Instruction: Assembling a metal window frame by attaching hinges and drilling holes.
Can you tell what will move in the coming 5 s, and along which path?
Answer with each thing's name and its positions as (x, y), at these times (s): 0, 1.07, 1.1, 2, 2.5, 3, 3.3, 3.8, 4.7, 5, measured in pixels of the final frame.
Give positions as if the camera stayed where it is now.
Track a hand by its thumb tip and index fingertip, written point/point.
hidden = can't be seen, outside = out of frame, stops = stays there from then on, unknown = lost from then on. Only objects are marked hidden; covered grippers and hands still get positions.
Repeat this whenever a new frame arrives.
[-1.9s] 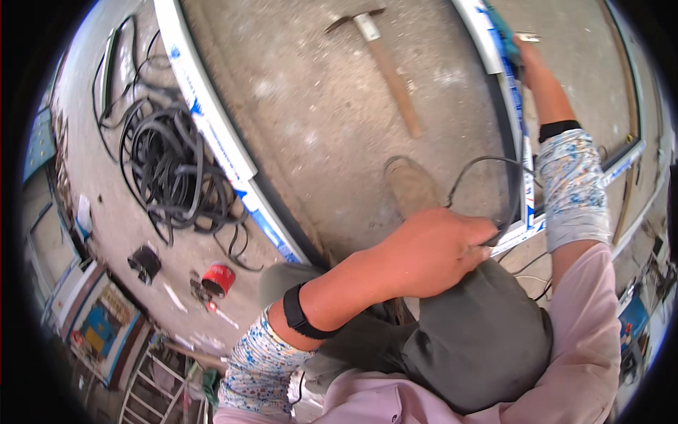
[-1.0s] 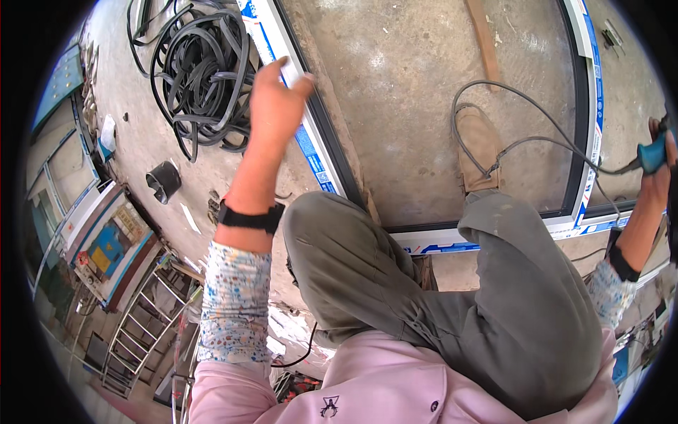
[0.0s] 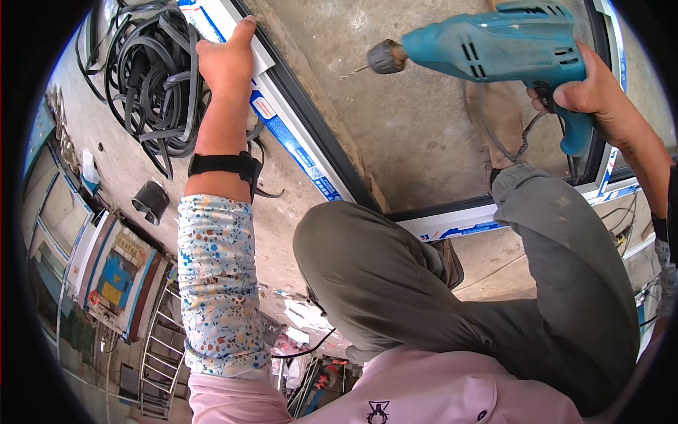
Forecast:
teal corded electric drill: (498, 51) (408, 45) (406, 43) (405, 45) (398, 46) (397, 45) (401, 46) (410, 26) (429, 37) (427, 33)
left hand: (249, 23)/(220, 39) (236, 23)/(219, 40) (235, 23)/(218, 40) (239, 22)/(220, 36) (239, 22)/(220, 36) (234, 22)/(221, 36) (235, 21)/(221, 35) (244, 22)/(231, 24) (242, 2)/(232, 2) (240, 4)/(229, 5)
right hand: (557, 93)/(527, 50) (464, 51)/(438, 38) (462, 51)/(438, 37) (452, 40)/(430, 30) (446, 37)/(431, 33) (451, 40)/(430, 34) (449, 38)/(432, 35) (453, 32)/(443, 37) (459, 54)/(455, 49) (458, 52)/(454, 48)

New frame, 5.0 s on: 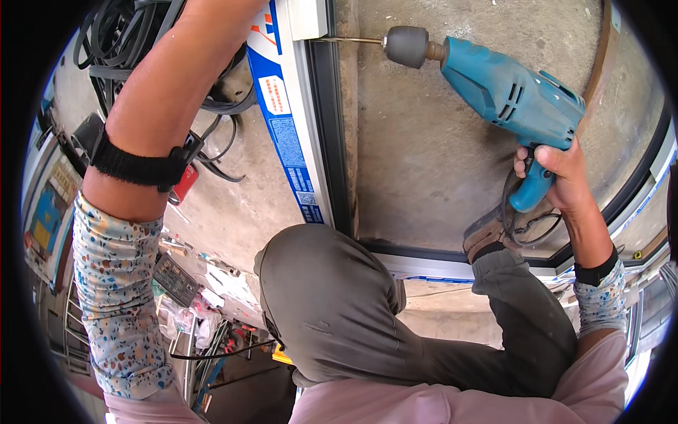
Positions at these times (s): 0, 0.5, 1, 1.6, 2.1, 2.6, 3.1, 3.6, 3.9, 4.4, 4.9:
teal corded electric drill: (513, 98) (513, 95) (504, 94) (505, 91) (509, 90) (510, 89) (511, 90) (562, 104) (581, 73) (603, 92) (611, 92)
bundle of black rubber seal strip: (125, 37) (125, 37) (125, 37) (125, 37) (125, 37) (125, 37) (125, 37) (125, 37) (133, 64) (165, 87) hidden
left hand: outside outside outside outside outside outside outside outside (189, 83)/(168, 64) (189, 81)/(166, 68) unknown
right hand: (538, 149)/(522, 125) (538, 148)/(524, 124) (533, 143)/(520, 121) (528, 144)/(516, 123) (529, 144)/(519, 122) (530, 143)/(519, 120) (529, 142)/(519, 119) (576, 154)/(559, 132) (592, 126)/(573, 111) (614, 137)/(597, 125) (617, 126)/(598, 112)

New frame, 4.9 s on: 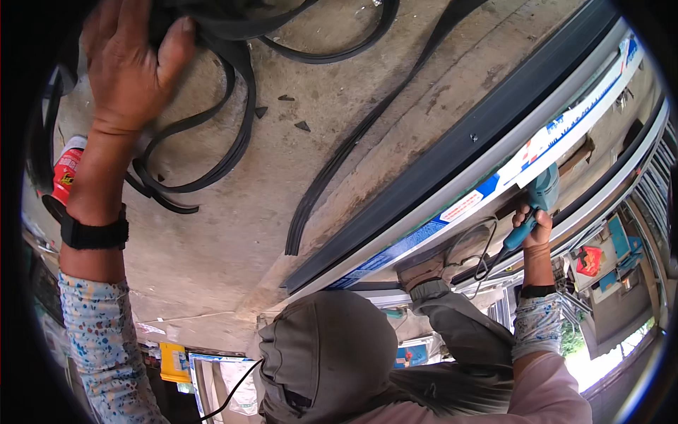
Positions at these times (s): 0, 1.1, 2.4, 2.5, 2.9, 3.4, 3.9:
teal corded electric drill: (543, 191) (519, 208) (493, 212) (494, 212) (494, 211) (495, 211) (489, 209)
right hand: (540, 213)/(527, 197) (523, 245)/(509, 217) (508, 238)/(496, 202) (508, 238)/(496, 202) unknown

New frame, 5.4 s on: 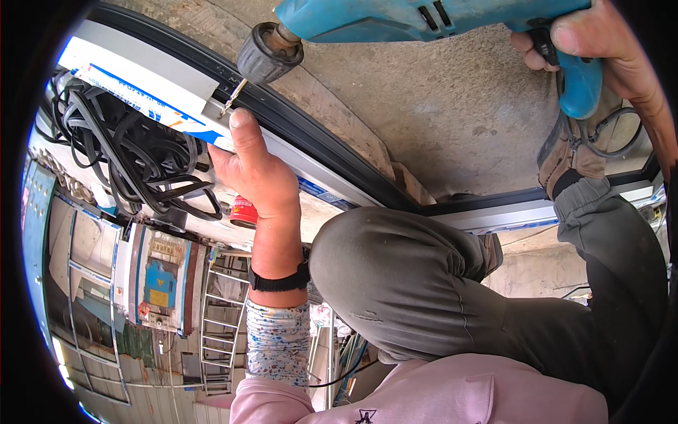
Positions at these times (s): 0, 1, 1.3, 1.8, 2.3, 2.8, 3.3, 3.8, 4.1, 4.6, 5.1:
teal corded electric drill: (434, 17) (509, 9) outside outside outside outside outside outside outside outside outside
left hand: (234, 113)/(223, 102) (303, 115)/(281, 117) (301, 115)/(278, 116) (302, 117)/(278, 119) (302, 117)/(276, 116) (303, 115)/(279, 119) (301, 116)/(275, 113) stops
right hand: (553, 36)/outside (587, 101)/(553, 39) (583, 82)/(548, 26) (581, 72)/(549, 21) (570, 56)/(538, 9) (567, 53)/(534, 3) (566, 58)/(535, 5) (566, 49)/(533, 1) (567, 50)/(534, 2) (567, 51)/(533, 1) (561, 54)/(529, 5)

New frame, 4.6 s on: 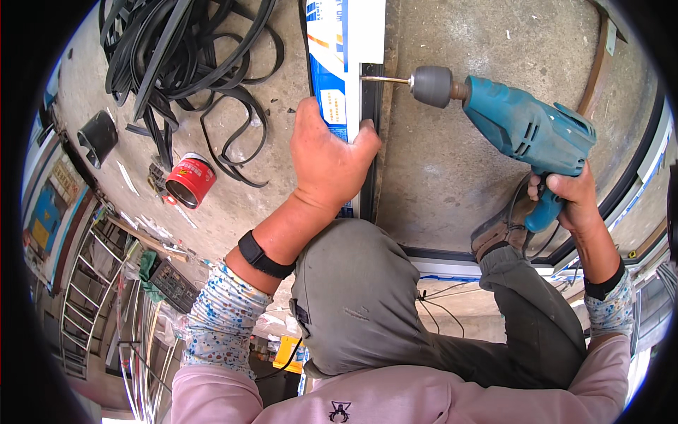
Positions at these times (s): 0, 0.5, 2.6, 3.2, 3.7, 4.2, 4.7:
teal corded electric drill: (530, 127) (526, 129) (617, 346) (619, 374) (589, 416) outside outside
left hand: (360, 124)/(335, 104) (360, 123)/(336, 106) (302, 267)/(286, 224) unknown
right hand: (550, 178)/(540, 146) (546, 178)/(536, 147) (600, 373)/(606, 355) (600, 406)/(604, 388) outside/(575, 421) outside outside

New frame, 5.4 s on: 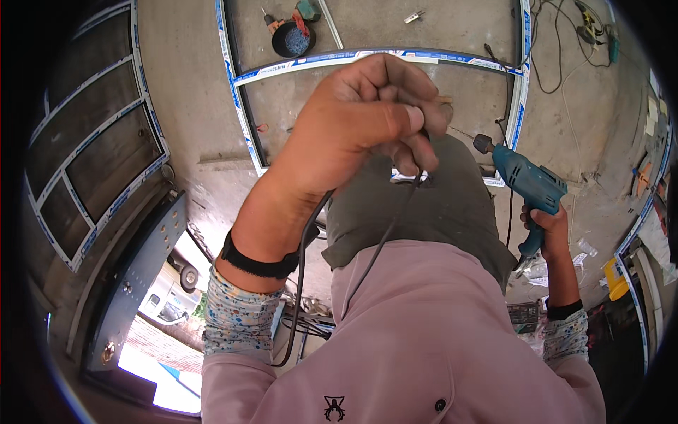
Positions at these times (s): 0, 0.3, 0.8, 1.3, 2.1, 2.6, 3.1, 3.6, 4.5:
teal corded electric drill: (528, 182) (548, 205) (477, 183) (447, 137) (430, 103) (428, 100) stops
left hand: (414, 108)/(426, 88) (472, 148)/(468, 149) (435, 152)/(431, 149) (429, 57)/(437, 42) (422, 54)/(425, 38) (422, 52)/(426, 38) unknown
right hand: (535, 210)/(535, 197) (544, 233)/(543, 224) (470, 200)/(476, 197) (440, 148)/(444, 145) (422, 112)/(424, 106) (421, 111)/(421, 104) stops

